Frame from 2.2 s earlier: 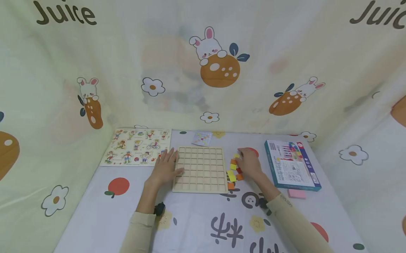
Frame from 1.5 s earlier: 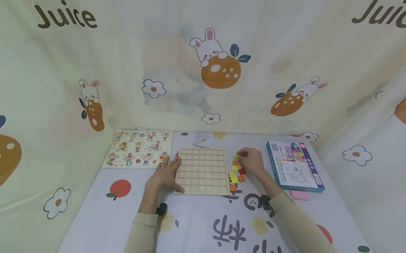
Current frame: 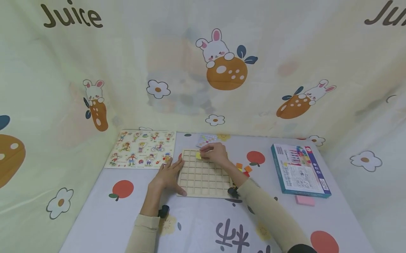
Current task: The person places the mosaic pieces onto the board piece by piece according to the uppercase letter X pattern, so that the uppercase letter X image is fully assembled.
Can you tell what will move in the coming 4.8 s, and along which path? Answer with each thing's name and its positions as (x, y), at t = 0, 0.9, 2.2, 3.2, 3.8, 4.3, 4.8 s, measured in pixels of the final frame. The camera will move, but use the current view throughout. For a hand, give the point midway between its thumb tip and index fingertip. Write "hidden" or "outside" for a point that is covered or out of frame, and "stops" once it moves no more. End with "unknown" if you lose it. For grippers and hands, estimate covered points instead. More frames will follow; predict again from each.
bright yellow square tile: (239, 171) (239, 171) hidden (238, 171) (228, 164) (211, 161) (200, 163)
right hand: (207, 152) (200, 154) (234, 159) (244, 168) (235, 159) (219, 156) (208, 157)

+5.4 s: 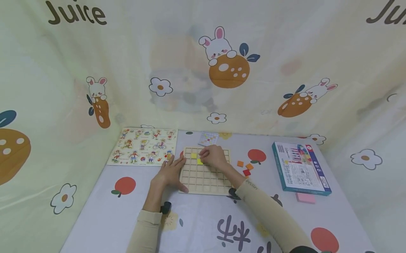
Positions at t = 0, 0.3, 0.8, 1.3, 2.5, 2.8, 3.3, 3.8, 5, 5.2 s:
pale yellow square tile: (237, 175) (237, 175) (237, 175) (237, 175) (234, 169) (230, 167) (236, 170) stops
red square tile: (247, 172) (247, 172) hidden hidden hidden hidden hidden (246, 173) (230, 168) (225, 168)
right hand: (207, 157) (210, 156) (223, 155) (235, 163) (240, 164) (236, 162) (244, 164) (252, 167) (237, 162) (232, 162)

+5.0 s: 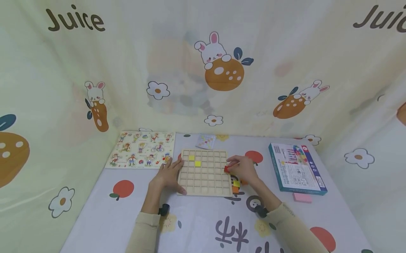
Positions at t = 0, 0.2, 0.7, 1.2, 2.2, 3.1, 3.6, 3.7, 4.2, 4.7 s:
pale yellow square tile: (233, 171) (233, 171) (233, 171) (233, 171) hidden (233, 171) (223, 170) (219, 171) (212, 175) (211, 176)
red square tile: (227, 169) (223, 169) (208, 170) (205, 170) stops
right hand: (234, 163) (229, 163) (215, 165) (211, 165) (233, 165) (240, 166) (229, 166) (226, 166) (218, 170) (219, 171)

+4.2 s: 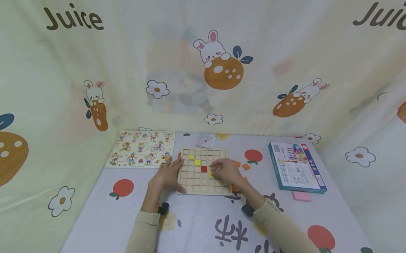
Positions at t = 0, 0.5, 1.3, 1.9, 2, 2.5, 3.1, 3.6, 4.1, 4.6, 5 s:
bright yellow square tile: hidden hidden (236, 182) (235, 181) (234, 179) (221, 180) (218, 182) stops
orange square tile: (237, 164) (237, 164) (237, 164) (237, 164) (237, 164) (237, 164) (237, 164) (237, 163) (237, 163) (230, 156) (221, 157)
right hand: (217, 169) (219, 170) (241, 177) (242, 175) (240, 174) (227, 174) (225, 177) (239, 161) (244, 160) (238, 151) (228, 152)

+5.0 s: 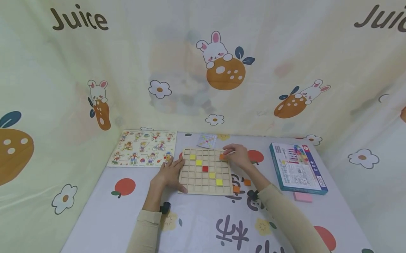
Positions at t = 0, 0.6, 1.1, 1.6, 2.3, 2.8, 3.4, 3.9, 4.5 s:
orange square tile: hidden hidden hidden (247, 167) (248, 168) (247, 168) (236, 163) (225, 162) (214, 162)
right hand: (229, 152) (224, 153) (236, 153) (251, 161) (254, 163) (253, 164) (243, 157) (232, 155) (222, 156)

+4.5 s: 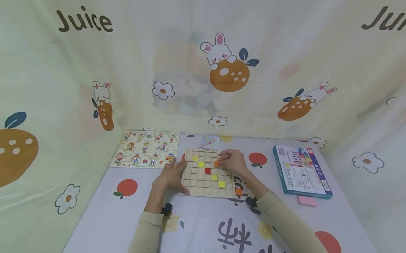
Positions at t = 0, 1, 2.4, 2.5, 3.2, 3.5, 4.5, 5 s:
orange square tile: hidden hidden (249, 185) (248, 185) (250, 184) (246, 182) (210, 177) (203, 175)
right hand: (224, 158) (222, 162) (248, 177) (249, 180) (255, 182) (252, 176) (216, 173) (210, 170)

